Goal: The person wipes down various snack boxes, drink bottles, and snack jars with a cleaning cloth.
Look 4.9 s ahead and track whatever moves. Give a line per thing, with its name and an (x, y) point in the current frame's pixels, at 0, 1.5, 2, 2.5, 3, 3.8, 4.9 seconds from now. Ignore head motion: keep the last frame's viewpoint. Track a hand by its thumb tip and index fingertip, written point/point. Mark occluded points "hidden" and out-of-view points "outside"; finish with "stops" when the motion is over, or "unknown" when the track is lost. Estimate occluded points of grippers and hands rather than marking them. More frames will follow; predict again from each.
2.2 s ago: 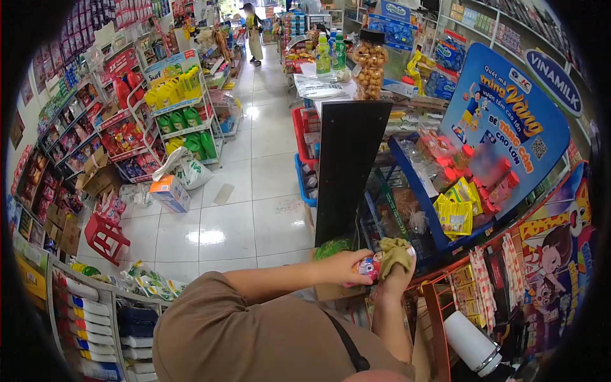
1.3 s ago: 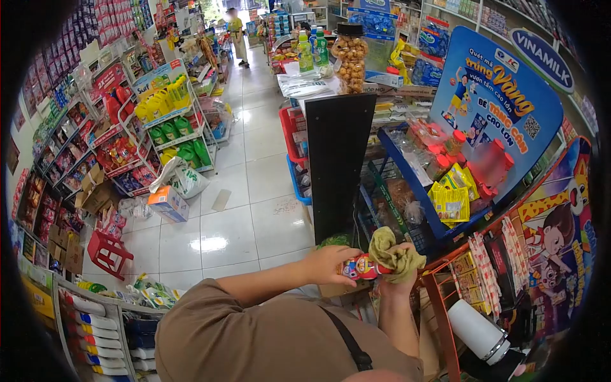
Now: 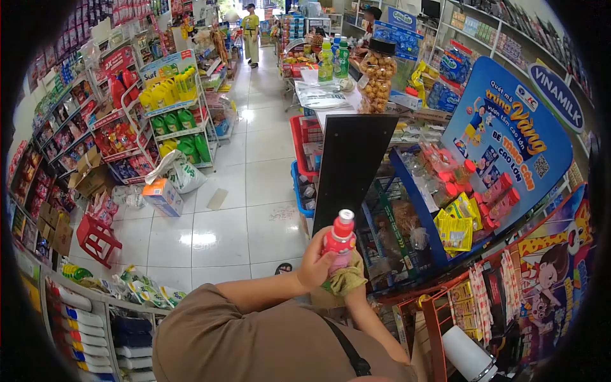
red drink bottle: (338, 243) (310, 56) (317, 55) stops
olive-green cleaning cloth: (347, 277) (389, 235) (390, 253) (398, 290) (411, 263) (384, 292) (396, 263)
bear-shaped popcorn jar with black lid: (377, 77) (377, 77) (377, 77) (376, 69) (400, 228) (374, 265) (397, 230)
left hand: (336, 254)/(344, 231) (305, 60)/(309, 58) (355, 75)/(346, 43) (379, 72)/(368, 45) (387, 236)/(406, 206) (374, 259)/(376, 244) (396, 207)/(405, 201)
right hand: (338, 265)/(349, 244) (389, 239)/(399, 238) (387, 257)/(400, 256) (399, 295)/(403, 294) (422, 253)/(426, 231) (391, 276)/(384, 267) (403, 247)/(408, 234)

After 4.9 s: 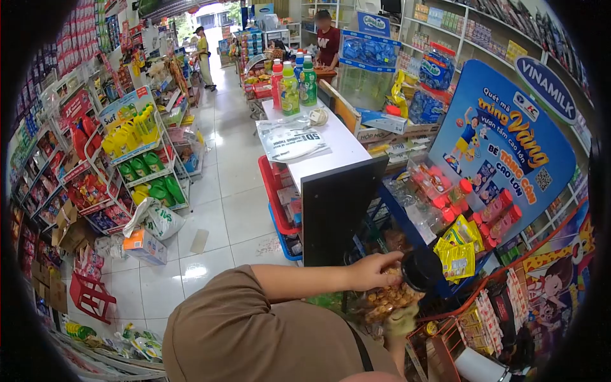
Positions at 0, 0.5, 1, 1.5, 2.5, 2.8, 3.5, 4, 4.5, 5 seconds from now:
olive-green cleaning cloth: (402, 320) (419, 299) (422, 311) (411, 327) (411, 307) (415, 287) (427, 296) (419, 299) (416, 309) (403, 310)
bear-shaped popcorn jar with black lid: (399, 288) (388, 296) (410, 290) (426, 265) (406, 246) (373, 223) (372, 232) (379, 253) (383, 256) (389, 259)
left hand: (398, 276)/(407, 262) (389, 264)/(392, 264) (393, 312)/(411, 267) (403, 290)/(420, 236) (387, 246)/(391, 223) (377, 234)/(400, 234) (395, 252)/(418, 258) (381, 266)/(399, 282) (389, 261)/(412, 275) (364, 244)/(401, 254)
right hand: (407, 305)/(411, 286) (421, 283)/(423, 269) (429, 305)/(454, 286) (397, 310)/(422, 300) (397, 305)/(414, 288) (418, 291)/(436, 276) (414, 300)/(453, 284) (416, 296)/(432, 284) (415, 304)/(431, 284) (399, 309)/(420, 296)

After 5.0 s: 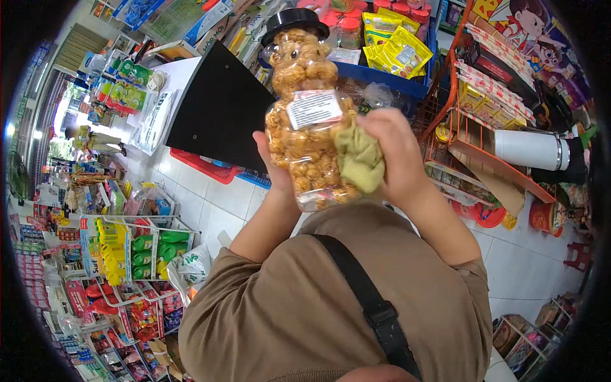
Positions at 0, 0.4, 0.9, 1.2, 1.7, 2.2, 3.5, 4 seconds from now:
olive-green cleaning cloth: (359, 157) (376, 189) (384, 145) (387, 132) (387, 172) (392, 176) (401, 186) (404, 193)
bear-shaped popcorn jar with black lid: (307, 115) (309, 116) (355, 142) (284, 123) (129, 136) (109, 79) (150, 51) (150, 51)
left hand: (247, 133)/(309, 99) (257, 121)/(334, 98) (292, 143)/(346, 133) (223, 140)/(292, 110) (113, 196)/(127, 141) (115, 94)/(102, 92) (113, 95)/(114, 89) (140, 131)/(139, 127)
right hand: (356, 159)/(360, 125) (365, 189)/(362, 159) (371, 138)/(377, 110) (393, 133)/(388, 112) (390, 168)/(387, 152) (395, 172)/(392, 157) (403, 183)/(402, 168) (403, 192)/(404, 177)

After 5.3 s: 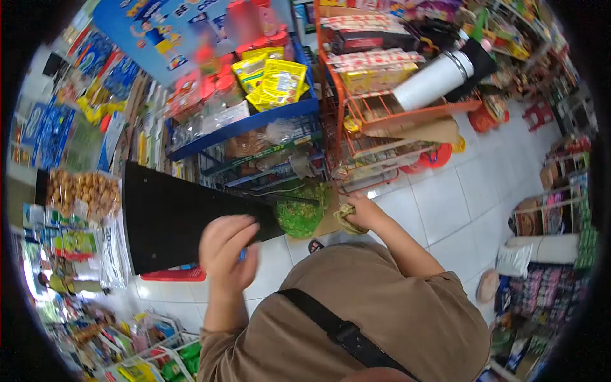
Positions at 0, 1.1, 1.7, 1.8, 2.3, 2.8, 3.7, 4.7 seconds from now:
olive-green cleaning cloth: (347, 219) (453, 164) (444, 144) (431, 127) (358, 109) (267, 189) (293, 253) (284, 185)
long red-and-white snack stick: hidden (396, 58) (385, 73) (409, 113) (362, 146) (264, 165) (275, 258) (181, 233)
left hand: (257, 241)/(253, 227) (375, 59)/(369, 55) (401, 114)/(398, 118) (417, 144)/(414, 140) (361, 185)/(357, 182) (291, 210)/(287, 208) (269, 265)/(269, 262) (210, 272)/(220, 266)
right hand: (348, 218)/(346, 204) (456, 160)/(454, 149) (448, 139)/(442, 126) (437, 129)/(428, 113) (358, 101)/(345, 109) (273, 199)/(266, 183) (305, 244)/(290, 251) (284, 183)/(275, 164)

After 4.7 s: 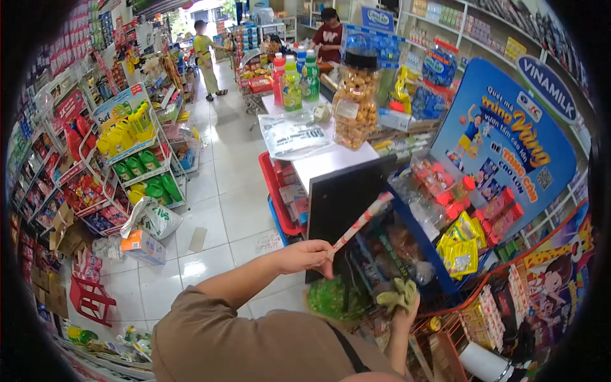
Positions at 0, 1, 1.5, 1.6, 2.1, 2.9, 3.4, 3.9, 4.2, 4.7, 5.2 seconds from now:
olive-green cleaning cloth: (397, 295) (385, 314) (421, 342) (426, 352) outside outside outside hidden hidden outside outside
long red-and-white snack stick: (357, 226) (389, 309) (426, 242) (464, 266) (502, 325) hidden hidden hidden hidden hidden hidden
long red-and-white snack stick: hidden hidden hidden hidden hidden (522, 311) (540, 325) outside (493, 373) (459, 380) (502, 308)
left hand: (328, 257)/(334, 264) (387, 327)/(378, 324) (383, 275)/(384, 274) (424, 286)/(424, 285) (498, 314)/(501, 307) (518, 302)/(518, 297) (516, 340)/(513, 339) outside outside (459, 381)/(468, 374) (491, 289)/(488, 291)
right hand: (403, 297)/(410, 283) (392, 328)/(393, 312) (421, 352)/(422, 338) (425, 360)/(432, 346) outside/(451, 381) outside outside unknown

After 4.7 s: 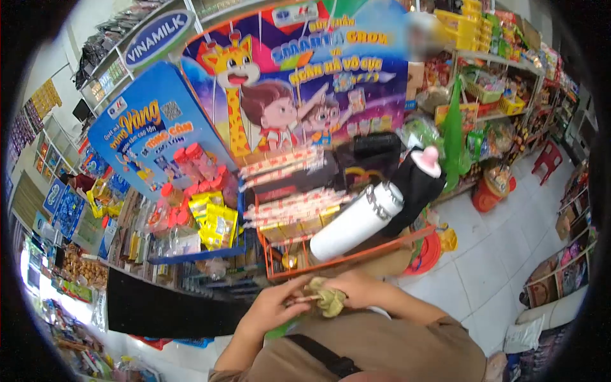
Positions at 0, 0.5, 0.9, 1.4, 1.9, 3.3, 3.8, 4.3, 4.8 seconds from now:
olive-green cleaning cloth: (327, 297) (359, 264) (356, 264) (354, 263) (346, 272) (202, 357) (199, 350) (207, 351) (209, 352)
long red-and-white snack stick: (309, 298) (208, 245) (286, 201) hidden hidden hidden hidden hidden hidden
yellow snack packet: (220, 226) (220, 226) (220, 226) (221, 221) (187, 233) (201, 341) (211, 336) (210, 338) (205, 339)
left hand: (306, 301)/(307, 285) (168, 265)/(176, 262) (252, 208)/(249, 209) (224, 235)/(205, 226) (189, 238)/(176, 238) (194, 346)/(203, 337) (201, 338)/(211, 332) (199, 338)/(209, 331) (195, 339)/(203, 331)
right hand: (334, 299)/(320, 285) (359, 269)/(351, 254) (356, 269)/(351, 251) (352, 267)/(349, 250) (341, 277)/(337, 259) (206, 356)/(198, 351) (206, 352)/(193, 344) (208, 349)/(199, 343) (209, 349)/(199, 345)

